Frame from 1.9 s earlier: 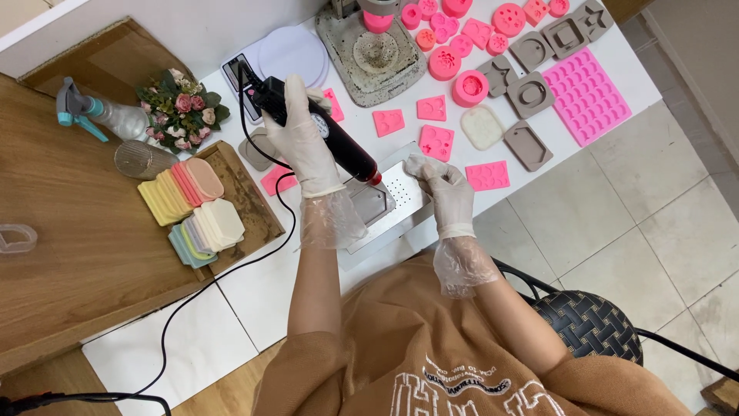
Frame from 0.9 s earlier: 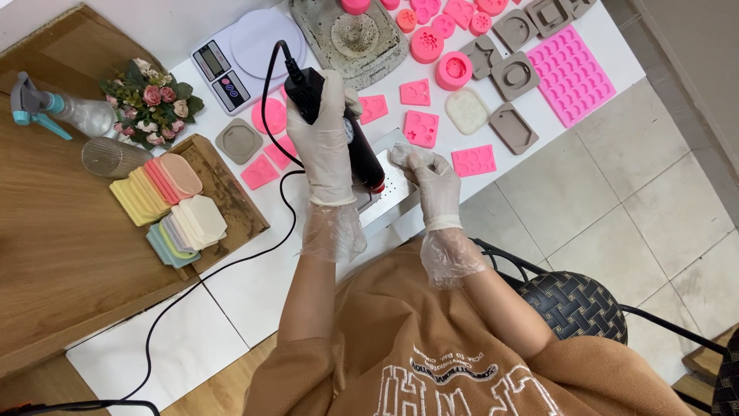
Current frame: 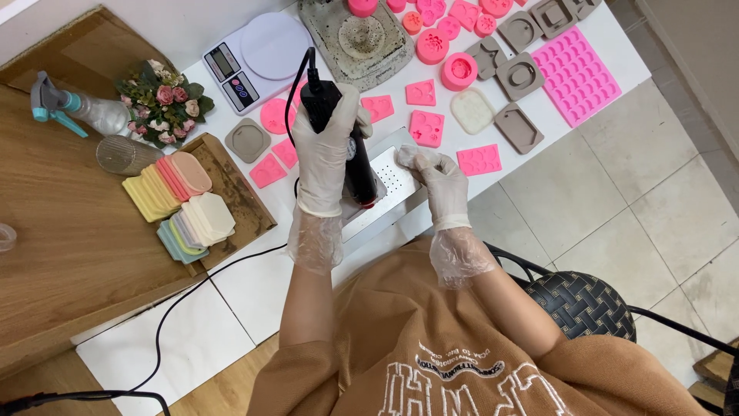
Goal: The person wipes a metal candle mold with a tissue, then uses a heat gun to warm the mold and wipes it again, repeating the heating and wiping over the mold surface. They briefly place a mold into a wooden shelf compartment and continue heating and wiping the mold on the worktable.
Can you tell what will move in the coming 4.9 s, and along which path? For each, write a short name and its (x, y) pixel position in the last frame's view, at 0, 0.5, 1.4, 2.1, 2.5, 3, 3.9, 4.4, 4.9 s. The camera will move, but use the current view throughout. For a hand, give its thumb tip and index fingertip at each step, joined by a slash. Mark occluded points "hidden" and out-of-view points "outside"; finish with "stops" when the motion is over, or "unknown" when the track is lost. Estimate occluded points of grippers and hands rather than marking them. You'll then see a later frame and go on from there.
black heat gun with red nozzle: (345, 146) (322, 138) (294, 152) (285, 158) (274, 171) (258, 176) (242, 199) (251, 300) (260, 290)
white tissue: (408, 155) (406, 158) (407, 158) (410, 160) (413, 159) (416, 161) (406, 169) (401, 169) (366, 172)
left hand: (353, 93)/(351, 96) (305, 86)/(308, 93) (284, 102)/(287, 109) (295, 109)/(293, 110) (293, 122)/(290, 120) (289, 124)/(280, 119) (272, 144)/(265, 134) (270, 259)/(254, 254) (286, 267)/(250, 258)
right hand: (420, 155)/(418, 157) (419, 158)/(418, 158) (419, 160)/(419, 160) (422, 160)/(420, 162) (425, 158)/(423, 159) (426, 161)/(425, 160) (419, 167)/(411, 164) (410, 168)/(411, 168) (366, 173)/(361, 157)

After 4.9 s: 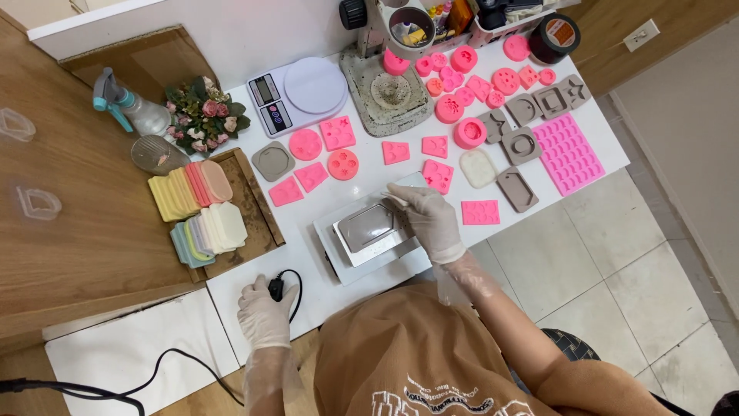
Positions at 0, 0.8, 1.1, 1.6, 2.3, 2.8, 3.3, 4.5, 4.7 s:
black heat gun with red nozzle: (275, 306) (280, 323) stops
white tissue: (400, 201) (405, 227) (418, 210) (399, 234) (396, 248) (391, 222) (406, 208) (405, 224) (411, 223)
gray tag-shaped mold: (367, 225) (378, 228) (380, 233) (374, 231) (384, 231) stops
left hand: (299, 287)/(264, 274) (399, 244)/(367, 202) (387, 261)/(366, 216) (391, 255)/(358, 221) (389, 268)/(365, 222) (383, 217)/(390, 196) (375, 233)/(347, 202) (394, 244)/(363, 210) (402, 253)/(354, 210)
right hand: (400, 202)/(396, 187) (416, 241)/(397, 225) (426, 223)/(414, 207) (418, 253)/(395, 233) (416, 263)/(393, 244) (407, 232)/(390, 230) (418, 224)/(405, 206) (418, 249)/(398, 223) (419, 242)/(407, 228)

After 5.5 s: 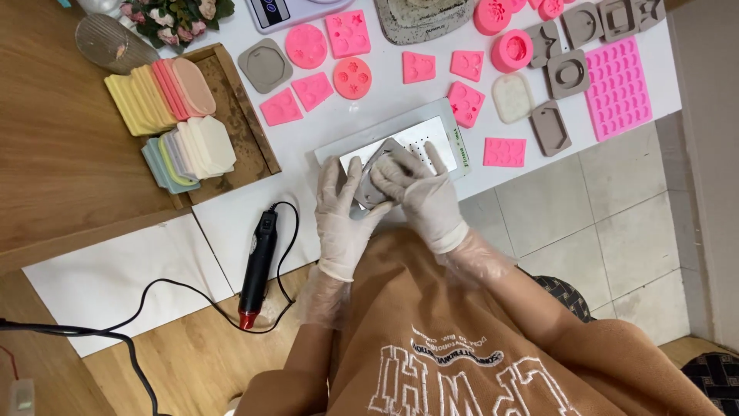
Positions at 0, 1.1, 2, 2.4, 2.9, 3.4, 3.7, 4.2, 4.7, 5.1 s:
white tissue: (383, 171) (392, 178) (386, 165) (381, 167) (402, 184) (407, 160) (396, 184) (400, 191) (485, 117) (441, 134)
gray tag-shaped mold: (380, 173) (377, 180) (374, 172) (377, 170) (390, 167) (390, 169) (394, 175) (397, 181) (411, 174) (438, 191)
left hand: (388, 207)/(358, 160) (382, 207)/(371, 154) (381, 201)/(377, 151) (382, 200)/(372, 149) (386, 201)/(375, 151) (392, 201)/(373, 151) (389, 210)/(377, 155) (395, 214)/(381, 159) (412, 198)/(414, 175) (410, 207)/(417, 177)
right hand: (397, 195)/(376, 174) (414, 192)/(383, 193) (402, 188)/(373, 178) (398, 199)/(374, 182) (416, 212)/(399, 176) (421, 187)/(396, 159) (413, 204)/(386, 188) (427, 208)/(396, 211) (505, 133)/(498, 124) (477, 142)/(455, 119)

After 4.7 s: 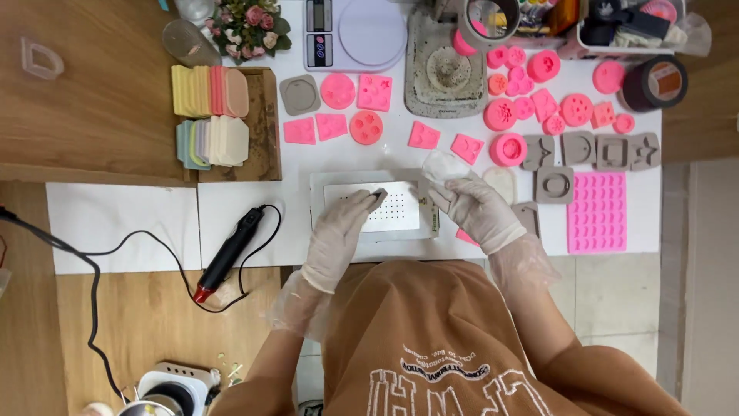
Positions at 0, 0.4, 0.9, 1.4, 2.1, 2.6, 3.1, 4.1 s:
white tissue: (442, 168) (387, 165) (290, 283) (167, 286) (193, 260) (188, 264) (204, 258) (348, 207)
gray tag-shaped mold: (369, 200) (372, 212) (202, 296) outside outside outside outside hidden
left hand: (364, 221)/(372, 201) (341, 215)/(359, 194) (187, 310)/(188, 276) outside outside outside outside (338, 206)/(337, 200)
right hand: (456, 186)/(452, 177) (416, 179)/(401, 155) (326, 277)/(300, 276) (192, 273)/(171, 274) (207, 242)/(192, 245) (200, 248)/(189, 253) (220, 245)/(207, 248) (367, 190)/(353, 195)

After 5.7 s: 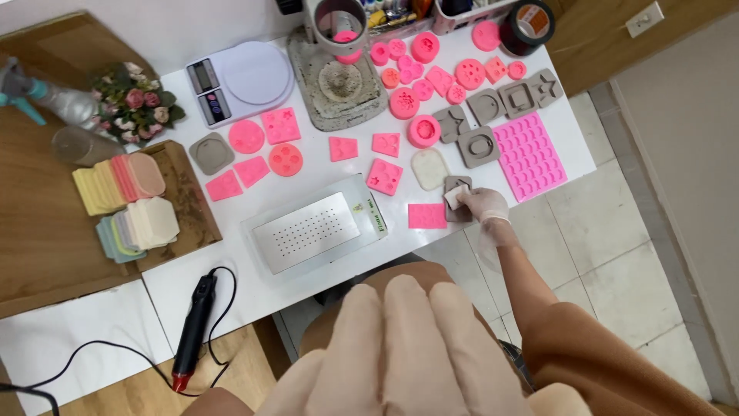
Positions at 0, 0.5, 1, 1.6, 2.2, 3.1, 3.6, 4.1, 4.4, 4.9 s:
black heat gun with red nozzle: (194, 330) (194, 330) (194, 330) (194, 330) (194, 330) (181, 333) outside (105, 367) (108, 320) (144, 271)
white tissue: (456, 196) (421, 170) (304, 255) (245, 336) (235, 313) (368, 174) (362, 195) (369, 213) (377, 231) (396, 257)
gray tag-shaped mold: (457, 200) (419, 174) (284, 264) stops
right hand: (458, 197)/(465, 200) (431, 176)/(435, 170) (303, 253)/(299, 242) (257, 329)/(264, 312) (235, 314)/(237, 304) (366, 176)/(367, 172) (363, 191)/(361, 187) (367, 214)/(368, 209) (373, 232)/(376, 225) (394, 258)/(398, 246)

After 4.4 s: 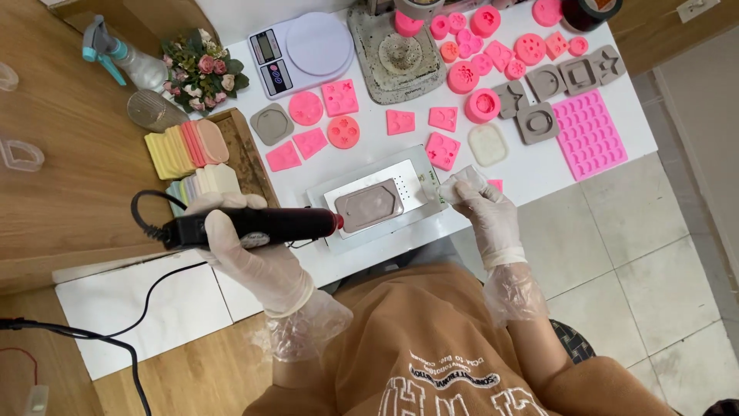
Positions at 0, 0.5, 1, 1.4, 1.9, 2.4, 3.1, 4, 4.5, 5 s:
black heat gun with red nozzle: (254, 226) (275, 190) (277, 184) (279, 177) (284, 180) (296, 165) (307, 154) (305, 155) (307, 156) (311, 152)
white tissue: (464, 185) (481, 212) (482, 209) (481, 209) (471, 210) (471, 211) stops
left hand: (217, 217)/(209, 197) (248, 172)/(242, 158) (241, 163)/(241, 147) (248, 155)/(246, 141) (252, 159)/(250, 142) (270, 140)/(266, 125) (291, 126)/(287, 116) (289, 127)/(285, 115) (290, 128)/(284, 114) (294, 123)/(289, 112)
right hand: (463, 184)/(461, 179) (482, 211)/(482, 202) (484, 207)/(482, 203) (482, 207)/(479, 206) (472, 208)/(471, 201) (473, 211)/(469, 208) stops

